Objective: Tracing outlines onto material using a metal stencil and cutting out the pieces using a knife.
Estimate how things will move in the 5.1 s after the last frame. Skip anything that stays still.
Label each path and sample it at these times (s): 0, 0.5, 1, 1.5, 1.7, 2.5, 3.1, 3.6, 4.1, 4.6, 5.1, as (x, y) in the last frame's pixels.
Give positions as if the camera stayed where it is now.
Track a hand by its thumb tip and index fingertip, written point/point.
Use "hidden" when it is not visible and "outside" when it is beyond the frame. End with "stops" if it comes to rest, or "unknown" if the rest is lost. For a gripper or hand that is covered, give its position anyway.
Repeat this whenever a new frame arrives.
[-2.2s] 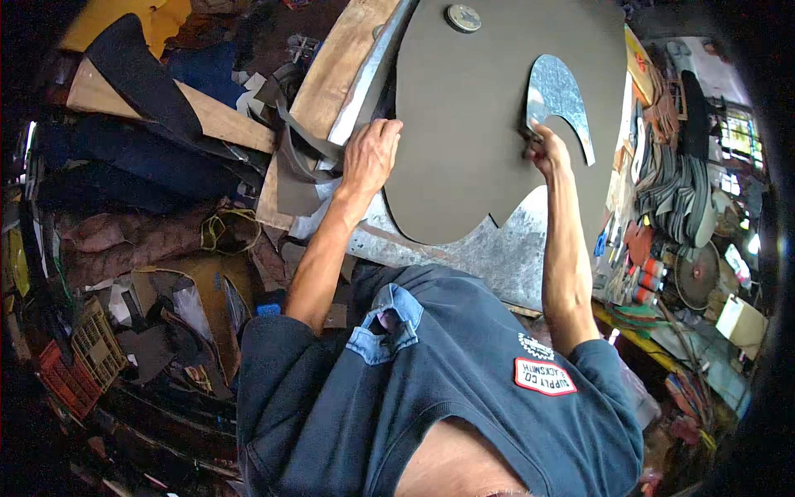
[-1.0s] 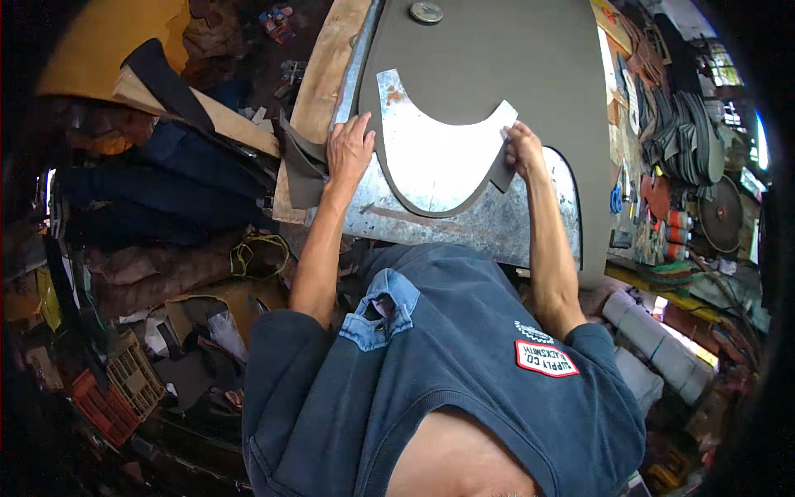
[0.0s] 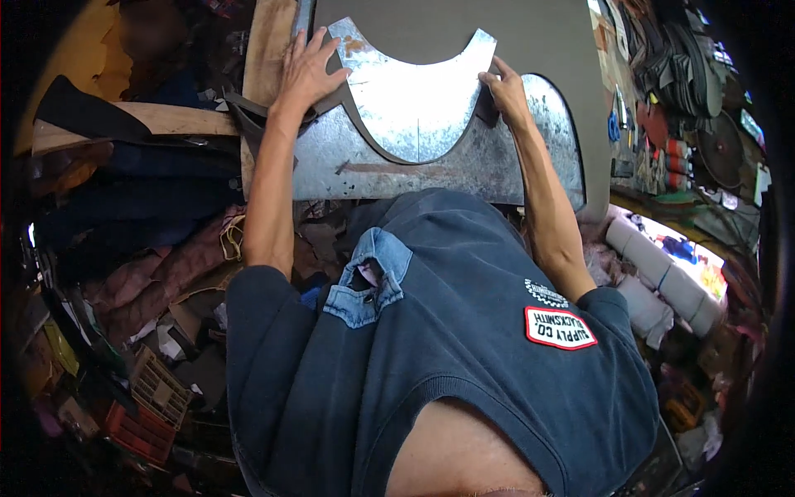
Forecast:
curved metal stencil: (414, 109) (409, 112) (402, 111) (402, 108) (402, 109) (405, 111) (398, 111) (402, 107) (400, 108) (398, 113) (404, 110)
left hand: (344, 71)/(335, 37) (345, 73)/(329, 31) (343, 77)/(324, 31) (343, 74)/(328, 27) (344, 73)/(326, 27) (342, 76)/(321, 30) (336, 78)/(322, 32) (330, 76)/(320, 30) (328, 77)/(319, 30) (336, 79)/(324, 35) (343, 75)/(328, 30)

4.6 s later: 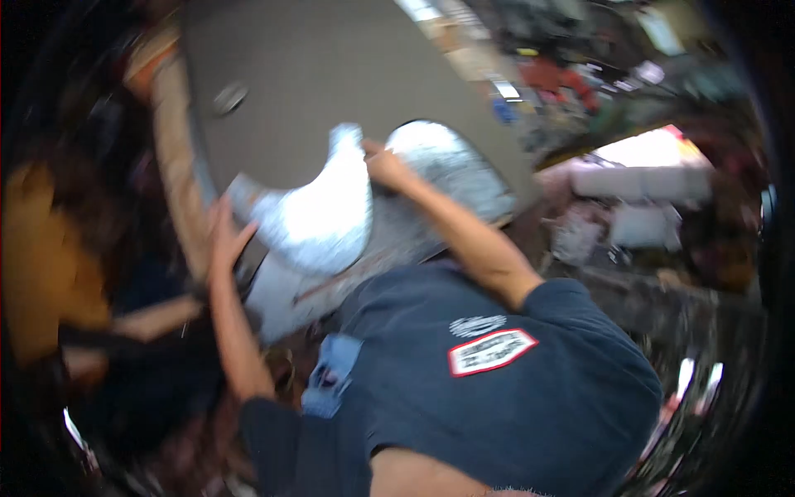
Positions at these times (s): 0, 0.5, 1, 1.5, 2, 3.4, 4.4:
curved metal stencil: (320, 224) (323, 219) (317, 223) (330, 218) (322, 223) (336, 202) (346, 200)
small white chalk piece: hidden hidden hidden hidden (402, 164) (246, 187) hidden
left hand: (260, 222)/(232, 190) (262, 218)/(232, 186) (258, 220)/(230, 189) (309, 212)/(284, 176) (295, 229)/(272, 211) (274, 130)/(266, 161) (294, 153)/(278, 174)
right hand: (370, 158)/(365, 144) (367, 155)/(366, 138) (433, 74)/(422, 49) (369, 165)/(360, 142) (401, 165)/(394, 163) (251, 190)/(247, 184) (276, 224)/(278, 220)

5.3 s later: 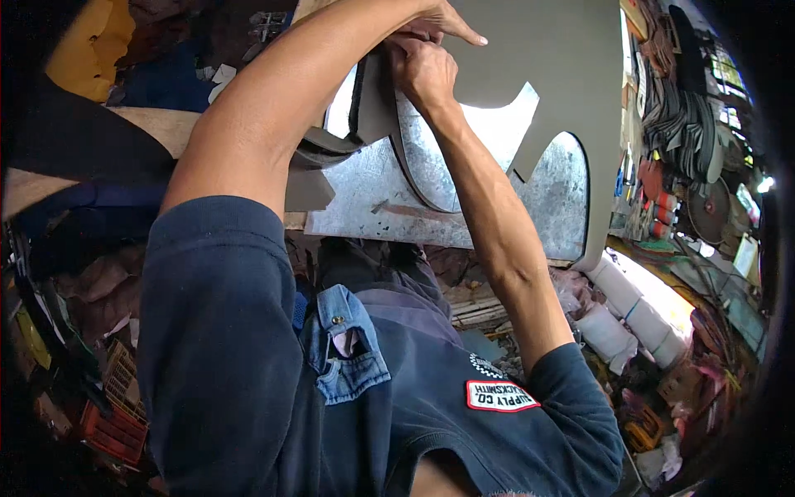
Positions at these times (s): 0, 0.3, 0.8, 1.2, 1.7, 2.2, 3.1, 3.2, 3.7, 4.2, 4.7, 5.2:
curved metal stencil: (478, 140) (480, 144) (465, 140) (454, 149) (449, 155) (450, 156) (452, 157) (452, 156) (449, 155) (443, 155) (439, 155) (435, 154)
small white chalk piece: hidden hidden hidden (469, 208) (405, 36) (379, 39) (410, 31) (410, 32) (452, 46) (489, 63) (521, 79) (542, 100)
left hand: outside/(425, 44) (473, 20)/(419, 50) (397, 111)/(419, 74) (398, 110)/(416, 71) (405, 112)/(404, 73) (401, 109)/(400, 73) (407, 119)/(403, 69) (409, 121)/(403, 70) (407, 119)/(406, 69) (396, 120)/(395, 69) unknown
right hand: (394, 49)/(390, 39) (398, 68)/(395, 61) (415, 165)/(412, 157) (459, 204)/(456, 190) (412, 34)/(408, 26) (389, 34)/(382, 28) (420, 31)/(416, 23) (418, 33)/(414, 26) (465, 103)/(459, 98) (520, 82)/(518, 82) (529, 80)/(525, 73) (548, 108)/(545, 98)

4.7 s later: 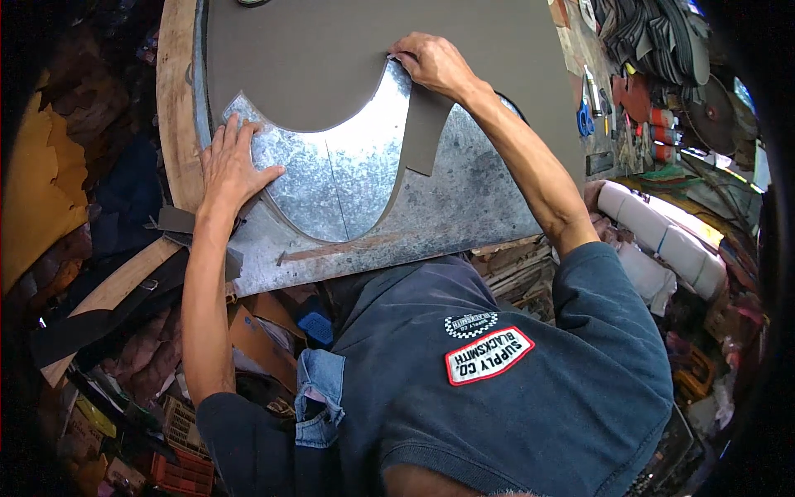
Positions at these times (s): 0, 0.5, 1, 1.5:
curved metal stencil: (334, 179) (331, 180) (342, 195) (342, 193)
small white chalk piece: (393, 56) (424, 68) (419, 68) (410, 91)
right hand: (401, 52)/(396, 45) (435, 73)/(427, 62) (430, 71)/(426, 62) (414, 96)/(415, 92)

